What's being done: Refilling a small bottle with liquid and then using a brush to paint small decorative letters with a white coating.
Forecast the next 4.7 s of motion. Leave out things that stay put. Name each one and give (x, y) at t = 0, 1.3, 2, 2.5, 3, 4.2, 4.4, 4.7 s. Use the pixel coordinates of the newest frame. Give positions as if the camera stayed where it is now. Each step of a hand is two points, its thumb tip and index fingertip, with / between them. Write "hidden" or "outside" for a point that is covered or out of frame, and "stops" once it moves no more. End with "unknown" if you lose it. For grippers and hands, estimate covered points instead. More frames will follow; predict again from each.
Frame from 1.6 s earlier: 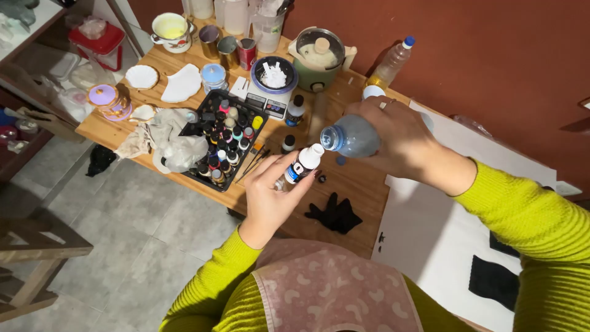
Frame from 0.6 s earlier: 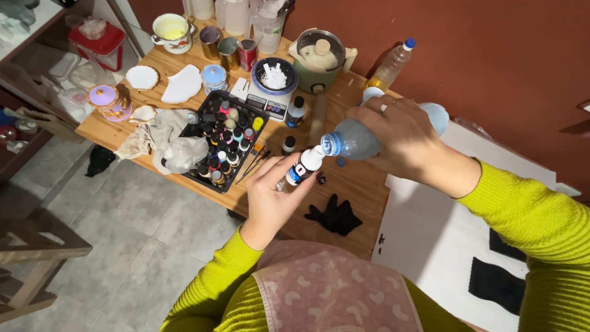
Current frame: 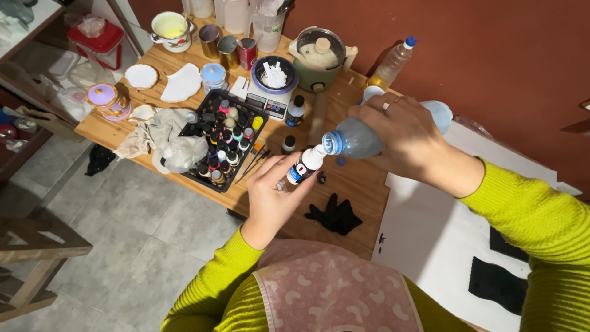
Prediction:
small white paint bottle with black and blue label: (304, 166) (292, 175) (308, 184) (303, 177) (298, 175) (305, 172) stops
clear plastic water bottle: (383, 131) (369, 110) (360, 116) stops
small black bottle cap: (322, 179) (322, 179) (322, 179) (322, 179) (337, 162) (328, 159) (333, 160) (337, 161)
left hand: (313, 174)/(301, 151) (302, 183)/(294, 163) (310, 185)/(310, 168) (304, 180)/(300, 161) (304, 185)/(298, 162) (313, 181)/(309, 157) stops
right hand: (355, 158)/(352, 111) (351, 126)/(367, 109) (346, 130)/(368, 115) (326, 200)/(336, 189) (335, 169)/(337, 156) (334, 153)/(338, 156) (341, 170)/(333, 160) (343, 173)/(330, 157)

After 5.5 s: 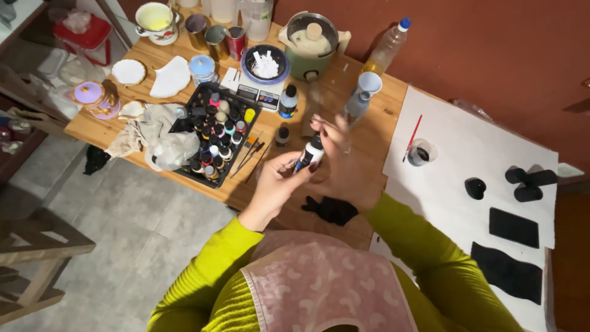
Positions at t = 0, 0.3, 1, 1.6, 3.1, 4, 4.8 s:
small white paint bottle with black and blue label: (309, 159) (392, 114) (342, 119) (295, 145) (306, 128) (315, 122) (327, 145)
small black bottle cap: (317, 141) (412, 99) (367, 94) (307, 117) (336, 112) (330, 93) hidden
left hand: (311, 171)/(313, 156) (252, 155)/(257, 136) (236, 161)/(247, 145) (277, 170)/(278, 147) (238, 139)/(257, 116) (275, 153)/(300, 144) (218, 142)/(243, 130)
right hand: (299, 177)/(319, 123) (420, 109)/(384, 93) (323, 134)/(381, 76) (281, 154)/(311, 99) (313, 143)/(310, 121) (300, 165)/(313, 103) (329, 133)/(400, 86)

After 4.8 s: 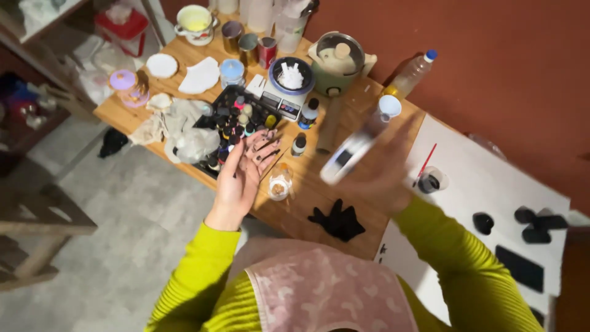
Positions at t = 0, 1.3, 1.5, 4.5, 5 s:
small white paint bottle with black and blue label: (347, 158) outside outside hidden outside
right hand: (350, 147)/(423, 109) outside outside unknown

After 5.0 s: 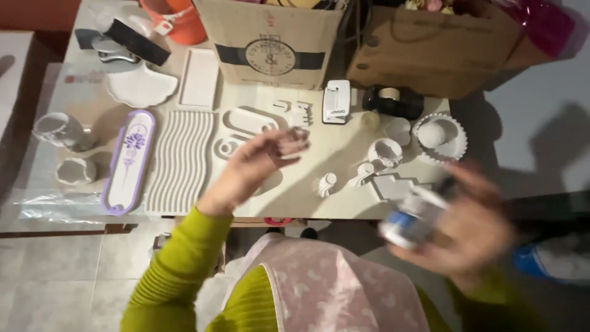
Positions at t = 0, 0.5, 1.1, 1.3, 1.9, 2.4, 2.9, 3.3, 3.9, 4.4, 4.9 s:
small white paint bottle with black and blue label: (413, 218) (259, 210) (202, 209) (201, 212) (204, 215) (196, 217) (201, 216) (197, 216) (193, 216) (194, 212) (182, 250)
small black bottle cap: (446, 187) (253, 180) (183, 193) (182, 196) (186, 199) (179, 202) (184, 200) (181, 200) (176, 200) (177, 196) (162, 236)
set of small white letters: (295, 112) (295, 112) (295, 112) (295, 112) (298, 119) (303, 122) (306, 123) (303, 114) (304, 118) (304, 121) (308, 124)
left hand: (271, 156)/(289, 130) (268, 245)/(247, 162) (222, 226)/(170, 190) (221, 229)/(170, 194) (222, 231)/(174, 195) (216, 233)/(166, 197) (220, 232)/(173, 195) (217, 232)/(170, 196) (212, 231)/(164, 195) (213, 228)/(166, 192) (203, 259)/(147, 231)
right hand: (383, 238)/(427, 192) (264, 227)/(256, 181) (303, 143)/(294, 106) (297, 120)/(291, 100) (290, 115)/(283, 97) (307, 126)/(297, 109) (309, 142)/(312, 131) (308, 122)/(309, 108) (304, 106)/(308, 102) (306, 134)/(300, 105) (308, 131)/(311, 118)

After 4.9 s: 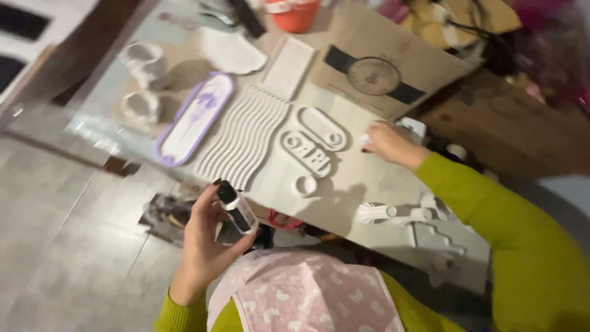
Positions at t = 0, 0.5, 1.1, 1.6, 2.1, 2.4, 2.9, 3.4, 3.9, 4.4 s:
small white paint bottle with black and blue label: (241, 214) (136, 312) outside outside outside outside outside outside outside outside
small black bottle cap: (227, 193) (107, 299) outside outside outside outside outside outside outside outside
set of small white letters: (367, 141) (338, 145) outside outside outside outside outside outside outside outside
left hand: (253, 230)/(217, 183) (168, 317)/(90, 300) outside outside outside outside outside outside outside outside
right hand: (365, 148)/(372, 138) (341, 159)/(340, 134) outside outside outside outside outside outside outside outside

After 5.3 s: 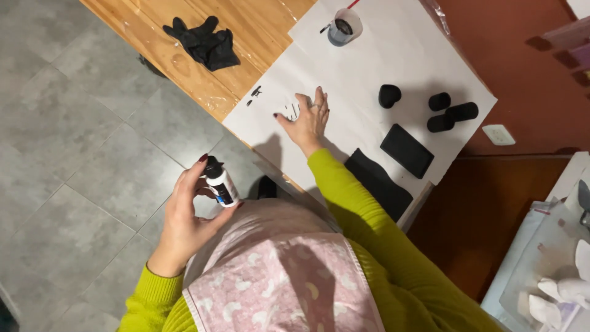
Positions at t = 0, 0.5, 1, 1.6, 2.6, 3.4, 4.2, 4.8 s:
small white paint bottle with black and blue label: (222, 187) (209, 188) (213, 186) (214, 187) (218, 182) (222, 187) (230, 180) (323, 122)
small black bottle cap: (213, 168) (197, 170) (198, 170) (200, 172) (205, 165) (210, 170) (220, 162) hidden
set of small white letters: (297, 111) (322, 136) (321, 134) (309, 141) (316, 130) (310, 144) (304, 130) hidden
left hand: (236, 203)/(206, 159) (225, 202)/(187, 159) (226, 200)/(188, 160) (227, 199)/(189, 160) (231, 197)/(197, 155) (234, 202)/(202, 162) (242, 194)/(210, 153) (281, 210)/(250, 108)
right hand: (280, 117)/(299, 96) (288, 153)/(296, 128) (297, 156)/(284, 122) (296, 118)/(293, 86) (319, 141)/(327, 120) (319, 113)/(319, 85) (296, 157)/(284, 151) (309, 144)/(370, 95)

